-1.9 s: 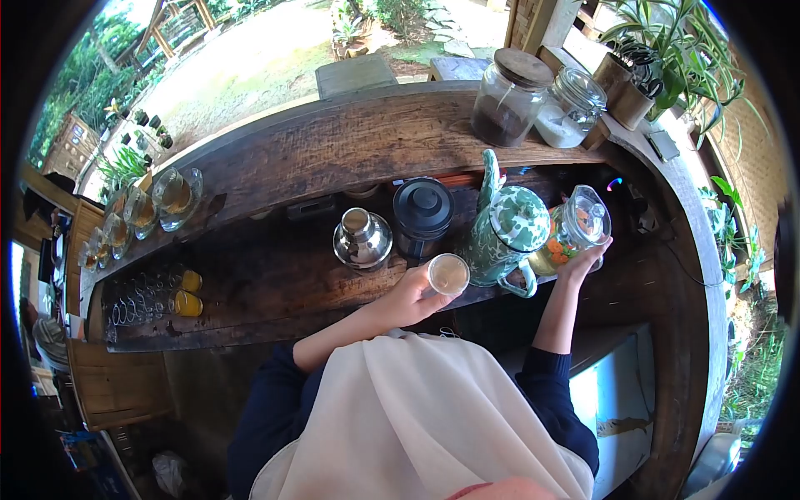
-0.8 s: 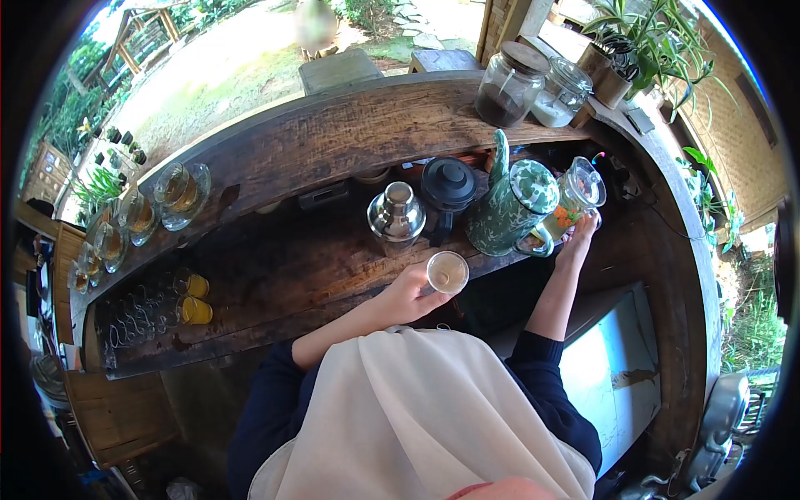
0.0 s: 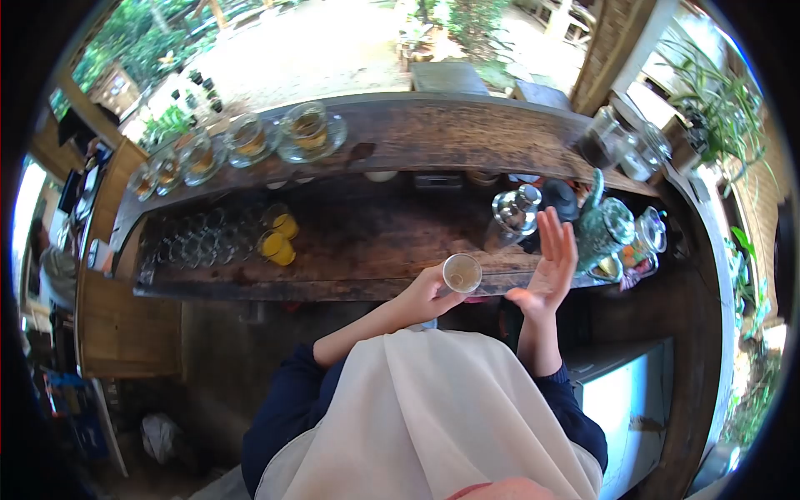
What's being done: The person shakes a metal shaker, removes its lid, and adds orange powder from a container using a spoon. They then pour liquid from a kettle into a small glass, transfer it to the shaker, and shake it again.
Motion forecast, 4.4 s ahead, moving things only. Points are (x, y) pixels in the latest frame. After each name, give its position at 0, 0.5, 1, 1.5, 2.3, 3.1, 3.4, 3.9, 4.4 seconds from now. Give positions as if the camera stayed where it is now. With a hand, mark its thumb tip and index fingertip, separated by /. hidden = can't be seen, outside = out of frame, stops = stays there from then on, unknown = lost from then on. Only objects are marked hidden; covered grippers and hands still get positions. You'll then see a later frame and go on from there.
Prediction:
small clear measuring glass: (461, 275) (355, 288) (293, 288) (262, 274) (271, 210) (264, 211) (260, 210) stops
left hand: (469, 293)/(472, 285) (381, 304)/(379, 275) (322, 302)/(315, 278) (264, 287)/(262, 270) (250, 265)/(254, 276) stops
right hand: (498, 303)/(568, 222) (362, 313)/(345, 253) (304, 308)/(285, 272) (278, 293)/(265, 259) (282, 220)/(281, 194) (284, 214)/(267, 196) (281, 215)/(263, 199) (271, 214)/(256, 194) (268, 220)/(264, 192)

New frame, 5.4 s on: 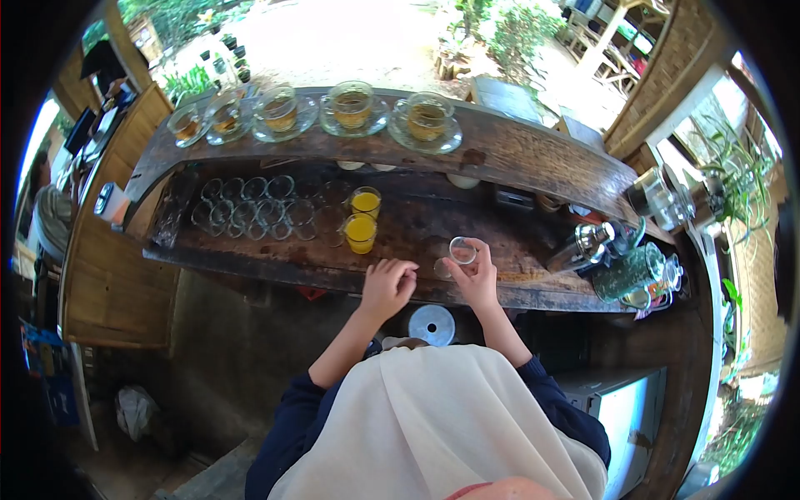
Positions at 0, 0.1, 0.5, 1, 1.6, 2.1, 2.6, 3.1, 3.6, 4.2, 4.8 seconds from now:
small clear measuring glass: (462, 252) (477, 257) (539, 277) (581, 287) (607, 289) stops
metal shaker cup: (568, 256) (568, 256) (568, 256) (568, 256) (568, 256) (568, 256) (572, 256) (543, 262) (477, 270) (457, 276) (453, 274)
domed metal shaker lid: (594, 240) (594, 240) (594, 240) (594, 240) (594, 240) (594, 240) (594, 239) (564, 248) (506, 257) (484, 258) (483, 252)
left hand: (411, 275)/(410, 273) (441, 286)/(443, 272) (504, 304)/(512, 287) (546, 314)/(557, 292) (574, 308)/(587, 292) (565, 303)/(572, 294) (577, 275)/(569, 228) (548, 284)/(539, 236) (489, 298)/(470, 244) (480, 295)/(457, 247) (478, 291)/(452, 250)
right hand: (446, 262)/(465, 240) (461, 266)/(479, 247) (525, 283)/(543, 267) (570, 289)/(586, 279) (599, 291)/(611, 281) (599, 294)/(617, 280) (620, 316)/(634, 309) (591, 300)/(601, 288) (508, 264)/(518, 232) (466, 260)/(471, 242) (470, 253)/(472, 238)

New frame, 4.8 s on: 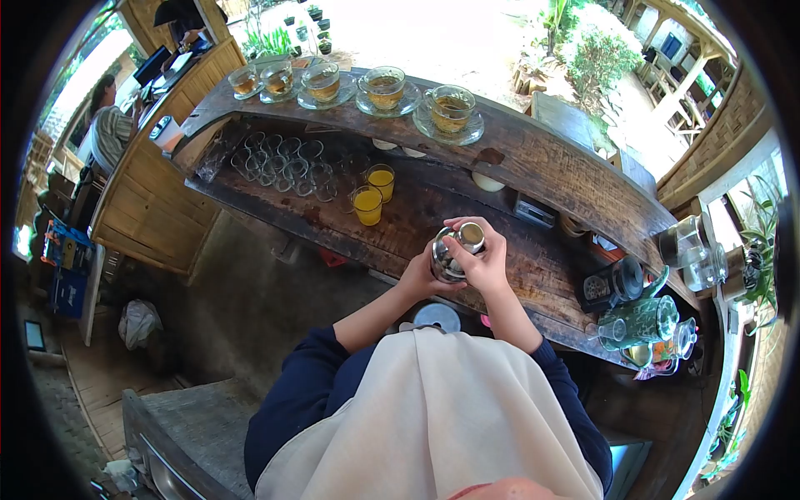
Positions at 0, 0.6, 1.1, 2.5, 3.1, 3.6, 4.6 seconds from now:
metal shaker cup: (444, 265) (441, 264) (442, 263) (456, 274) (455, 274) (457, 258) (416, 252)
domed metal shaker lid: (464, 244) (461, 245) (459, 241) (524, 261) (511, 283) stops
left hand: (462, 289)/(450, 242) (461, 284)/(443, 237) (464, 285)/(443, 235) (458, 294)/(448, 249) (458, 290)/(450, 251) (462, 289)/(447, 240) (413, 279)/(407, 232)
right hand: (446, 240)/(454, 226) (447, 240)/(454, 231) (446, 235)/(449, 228) (527, 245)/(530, 244) (509, 271)/(514, 268) (501, 277)/(518, 262) (388, 275)/(435, 238)

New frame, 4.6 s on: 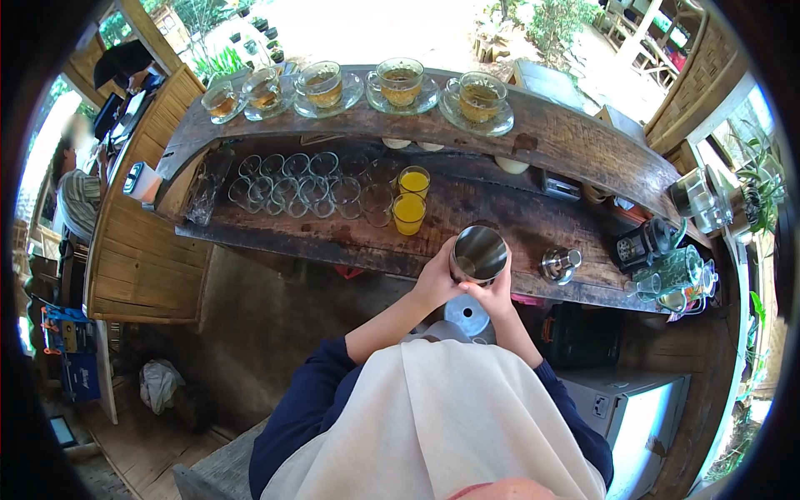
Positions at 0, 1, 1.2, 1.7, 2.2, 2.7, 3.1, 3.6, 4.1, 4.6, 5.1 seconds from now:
metal shaker cup: (478, 255) (474, 247) (469, 238) (462, 253) (418, 246) (338, 228) (323, 223) (285, 222) stops
plastic container of orange powder: (145, 184) (145, 184) (145, 184) (145, 184) (145, 184) (145, 184) (145, 184) (145, 184) (145, 184) (148, 189) (166, 192)
right hand: (459, 286)/(493, 237) (454, 283)/(464, 240) (450, 282)/(456, 237) (475, 241)/(460, 246) (399, 278)/(418, 243) (330, 263)/(353, 224) (318, 259)/(341, 220) (336, 273)/(367, 222) (169, 261)/(126, 227) (156, 231)/(135, 192) (159, 221)/(161, 159)

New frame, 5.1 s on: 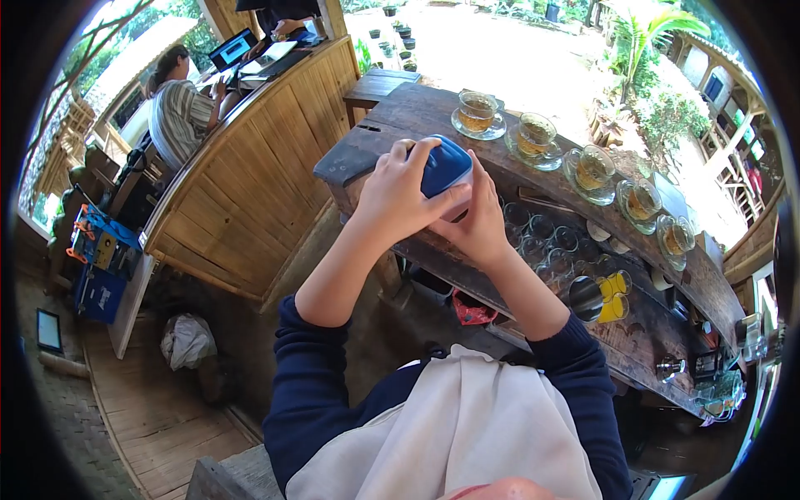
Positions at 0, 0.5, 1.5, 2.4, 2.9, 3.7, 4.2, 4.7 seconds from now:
plastic container of orange powder: (452, 194) (460, 205) (405, 250) (363, 290) (398, 283) (431, 273) stops
blue plastic lid: (442, 167) (436, 178) hidden hidden hidden (399, 252) stops
metal spoon: hidden hidden hidden hidden (405, 188) (450, 259) (457, 266) (457, 269)
left hand: (461, 192)/(433, 146) (451, 192)/(437, 153) (378, 242)/(423, 230) (337, 290)/(373, 273) (361, 275)/(396, 258) (392, 261)/(430, 252) stops
right hand: (423, 223)/(472, 153) (440, 237)/(478, 172) (420, 289)/(420, 216) (397, 201)/(387, 198) (423, 192)/(427, 187) (466, 265)/(463, 255) (471, 266)/(470, 256) (470, 264)/(471, 258)

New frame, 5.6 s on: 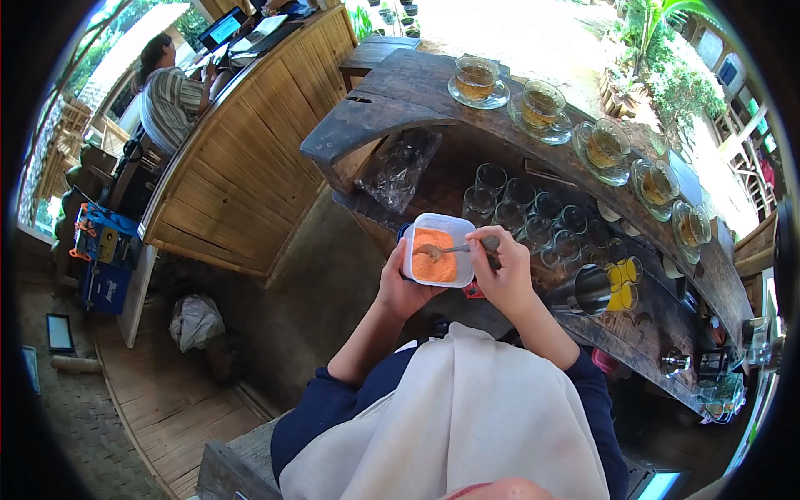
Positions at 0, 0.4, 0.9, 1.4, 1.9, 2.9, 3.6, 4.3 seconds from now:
plastic container of orange powder: (441, 251) (458, 248) (500, 249) (535, 245) (562, 241) (576, 241) (575, 238) (580, 245)
blue plastic lid: (405, 232) (423, 226) (469, 214) (505, 212) (532, 212) (549, 211) (547, 213) (551, 220)
metal spoon: (451, 249) (468, 253) (520, 255) (563, 249) (582, 253) (616, 261) (612, 260) (612, 249)
left hand: (398, 238)/(439, 231) (417, 233)/(457, 229) (460, 223)/(501, 224) (494, 216)/(535, 224) (528, 214)/(560, 223) (549, 216)/(572, 224) (543, 213)/(570, 222) (557, 219)/(572, 223)
right hand: (471, 247)/(472, 237) (481, 253)/(482, 243) (539, 255)/(541, 246) (579, 262)/(586, 253) (605, 260)/(611, 254) (620, 268)/(624, 264) (621, 259)/(618, 257) (621, 246)/(616, 242)

